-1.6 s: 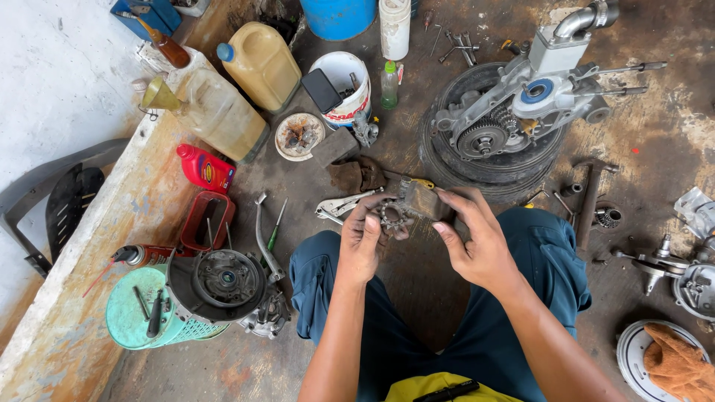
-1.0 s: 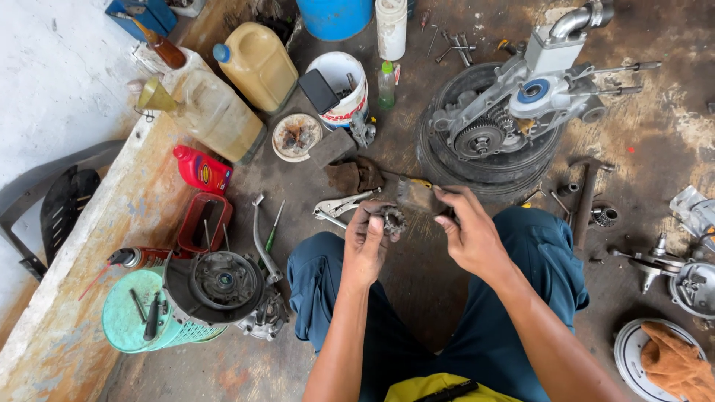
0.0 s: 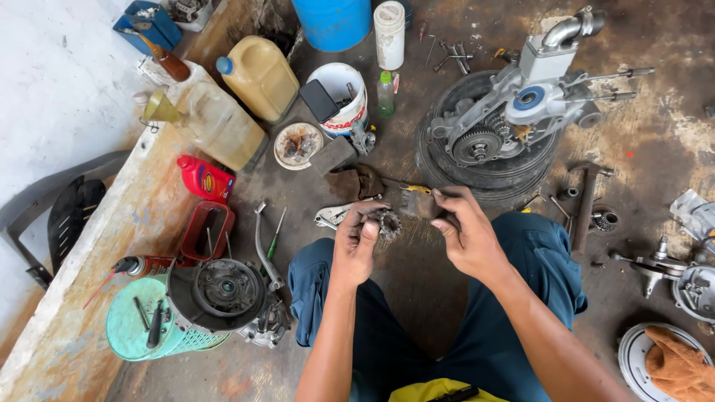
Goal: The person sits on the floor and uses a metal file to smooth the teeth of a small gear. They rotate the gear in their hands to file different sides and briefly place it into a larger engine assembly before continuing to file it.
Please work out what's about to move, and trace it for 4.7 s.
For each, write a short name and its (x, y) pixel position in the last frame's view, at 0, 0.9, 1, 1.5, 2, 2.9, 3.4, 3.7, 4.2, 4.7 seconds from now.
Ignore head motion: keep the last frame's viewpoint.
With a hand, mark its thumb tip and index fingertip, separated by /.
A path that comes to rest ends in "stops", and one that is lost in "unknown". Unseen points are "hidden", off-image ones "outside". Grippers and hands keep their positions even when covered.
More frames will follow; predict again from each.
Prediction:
wooden-handled wire brush: (425, 205) (415, 215) (424, 207) (433, 202) (425, 212) (422, 211) (411, 214) (409, 214) (424, 206) (421, 212)
left hand: (368, 222)/(384, 209) (372, 224)/(385, 213) (368, 223)/(383, 211) (367, 225)/(384, 208) (383, 235)/(380, 209) (404, 235)/(392, 202) (409, 237)/(394, 212) (408, 237)/(396, 216) (403, 231)/(393, 201) (392, 229)/(389, 201)
right hand: (435, 218)/(432, 198) (426, 222)/(424, 205) (433, 215)/(430, 200) (439, 221)/(441, 200) (431, 234)/(435, 211) (432, 231)/(433, 206) (425, 227)/(424, 210) (421, 227)/(422, 212) (436, 221)/(436, 198) (436, 225)/(434, 208)

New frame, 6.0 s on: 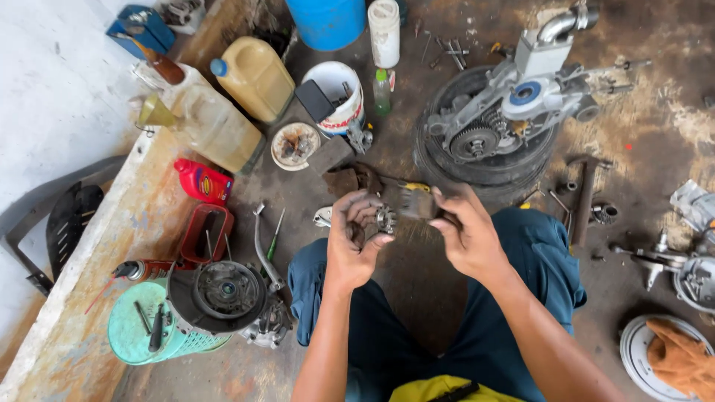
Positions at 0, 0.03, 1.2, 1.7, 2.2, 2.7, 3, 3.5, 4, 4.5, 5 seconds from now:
small metal gear: (382, 220) (381, 223) (395, 220) (390, 218) (380, 204) (383, 198) (411, 194) (486, 139) (499, 152) (494, 132) (493, 130)
wooden-handled wire brush: (421, 205) (410, 211) (422, 216) (427, 198) (416, 262) (410, 261) (410, 284) stops
left hand: (392, 235)/(364, 194) (392, 235)/(364, 194) (401, 241)/(395, 201) (390, 231)/(388, 205) (359, 198)/(383, 209) (368, 193)/(386, 192) (395, 190)/(406, 186) (472, 127)/(476, 137) (487, 147)/(491, 162) (439, 118)/(446, 122) (453, 126)/(455, 119)
right hand: (436, 221)/(434, 204) (430, 221)/(427, 205) (430, 236)/(429, 209) (429, 224)/(437, 201) (398, 232)/(407, 219) (418, 266)/(420, 247) (421, 208)/(422, 202) (492, 146)/(492, 117) (487, 152)/(504, 134) (489, 143)/(505, 128) (486, 139)/(502, 129)

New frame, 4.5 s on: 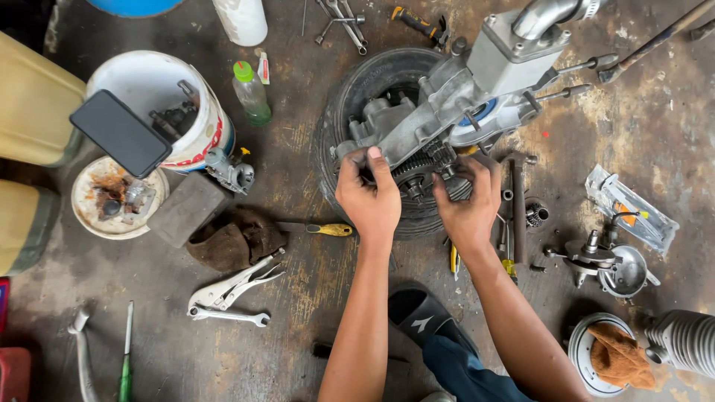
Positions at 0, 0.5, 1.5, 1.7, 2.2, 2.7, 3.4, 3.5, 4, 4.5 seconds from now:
small metal gear: (442, 157) (442, 157) (449, 156) (451, 157) (450, 153) (449, 157) (456, 205) (464, 228) (505, 347) (315, 298)
left hand: (369, 151)/(380, 155) (386, 154)/(387, 143) (404, 180)/(394, 143) (405, 179)/(395, 144) (403, 177)/(396, 143) (408, 178)/(396, 145) (438, 230)/(441, 201) (438, 247)/(447, 217) (486, 374)/(477, 299) (322, 312)/(303, 281)
right hand: (435, 171)/(462, 155) (433, 169)/(458, 157) (440, 176)/(475, 158) (438, 174)/(481, 154) (439, 167)/(467, 162) (437, 169)/(463, 166) (441, 213)/(481, 194) (448, 237)/(494, 218) (547, 366)/(571, 317) (346, 316)/(345, 289)

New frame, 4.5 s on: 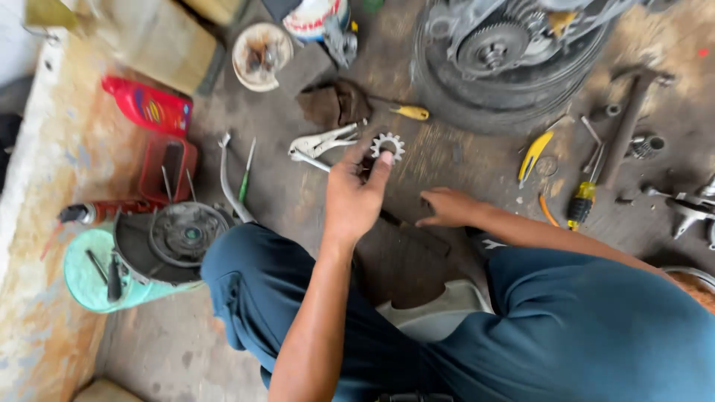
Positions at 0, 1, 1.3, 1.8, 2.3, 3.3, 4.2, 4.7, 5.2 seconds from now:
small metal gear: (387, 148) (342, 104) (346, 119) (359, 124) (347, 129) (394, 134) (380, 140) stops
wooden-handled wire brush: (411, 230) (433, 55) (389, 123) (401, 130) (429, 129) (436, 104) (457, 130) (440, 128) (432, 124)
left hand: (388, 158)/(382, 136) (343, 106)/(339, 78) (351, 120)/(343, 94) (370, 122)/(355, 107) (343, 124)/(340, 100) (397, 140)/(382, 113) (382, 139)/(372, 122) (382, 141)/(378, 107) (399, 139)/(387, 144)
right hand: (418, 224)/(426, 204) (455, 127)/(470, 62) (401, 182)/(412, 156) (403, 184)/(408, 171) (425, 179)/(437, 168) (455, 134)/(462, 117) (470, 158)/(479, 152) (458, 157)/(469, 146) (439, 144)/(456, 142)

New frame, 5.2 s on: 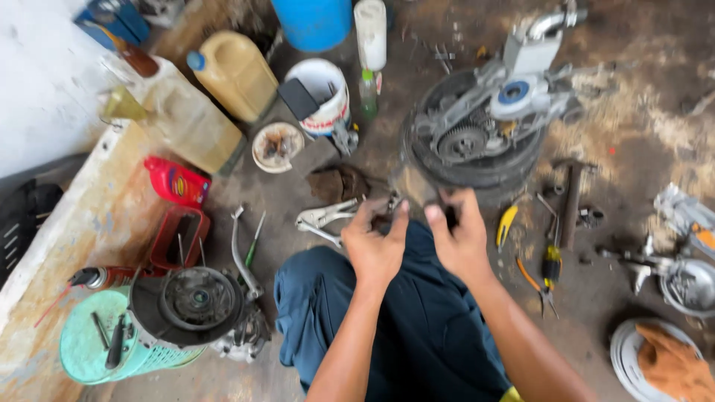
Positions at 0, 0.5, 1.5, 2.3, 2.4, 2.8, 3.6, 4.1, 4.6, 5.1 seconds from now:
small metal gear: (391, 205) (384, 202) (401, 213) (402, 227) (403, 227) (405, 224) (414, 199) stops
wooden-handled wire brush: (425, 192) (418, 198) (459, 186) (463, 196) (464, 196) (461, 193) (454, 189) stops
left hand: (403, 202)/(395, 205) (397, 198)/(386, 200) (392, 215)/(385, 203) (392, 222)/(375, 230) (393, 221)/(376, 229) (400, 215)/(389, 223) (422, 215)/(408, 182) stops
right hand: (431, 206)/(442, 205) (428, 213)/(439, 218) (415, 221)/(431, 191) (422, 237)/(429, 204) (421, 237)/(428, 204) (422, 230)/(424, 202) (430, 197)/(430, 207) (429, 199)/(432, 204) stops

